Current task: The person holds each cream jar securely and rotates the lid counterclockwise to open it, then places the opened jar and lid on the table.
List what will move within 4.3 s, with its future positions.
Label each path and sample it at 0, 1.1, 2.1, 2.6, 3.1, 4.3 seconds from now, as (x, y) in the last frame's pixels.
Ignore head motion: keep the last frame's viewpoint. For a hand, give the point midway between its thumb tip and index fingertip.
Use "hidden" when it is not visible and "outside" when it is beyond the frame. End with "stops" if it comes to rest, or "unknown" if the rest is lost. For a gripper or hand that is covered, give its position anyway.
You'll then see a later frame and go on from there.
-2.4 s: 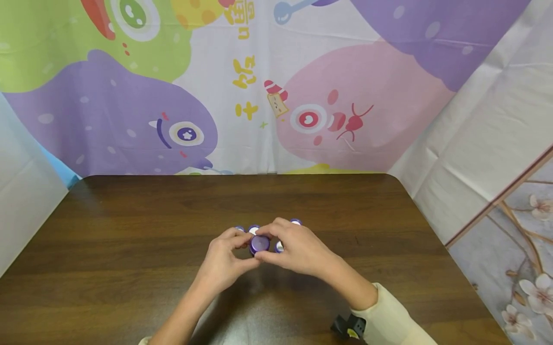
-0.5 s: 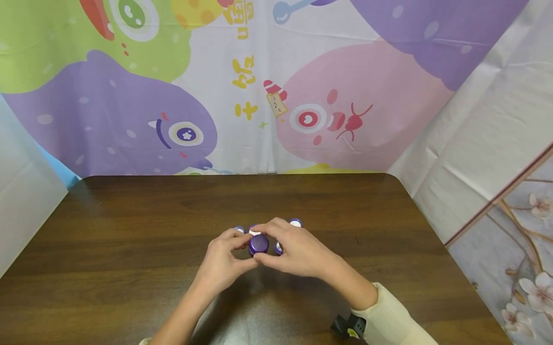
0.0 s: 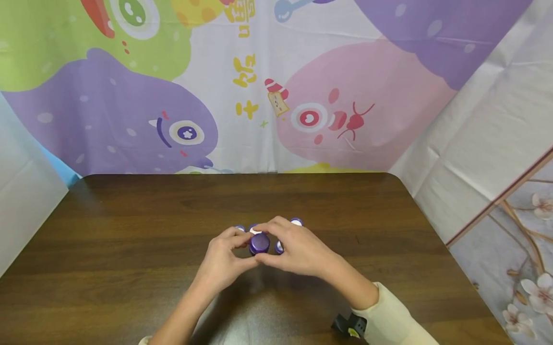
purple cream jar: (254, 249) (254, 249) (250, 251) (249, 249) (240, 253) (240, 256)
purple jar lid: (260, 242) (260, 243) (258, 248) (263, 246) (260, 247) (258, 254)
left hand: (259, 244) (257, 245) (253, 247) (250, 248) (241, 252) (241, 257)

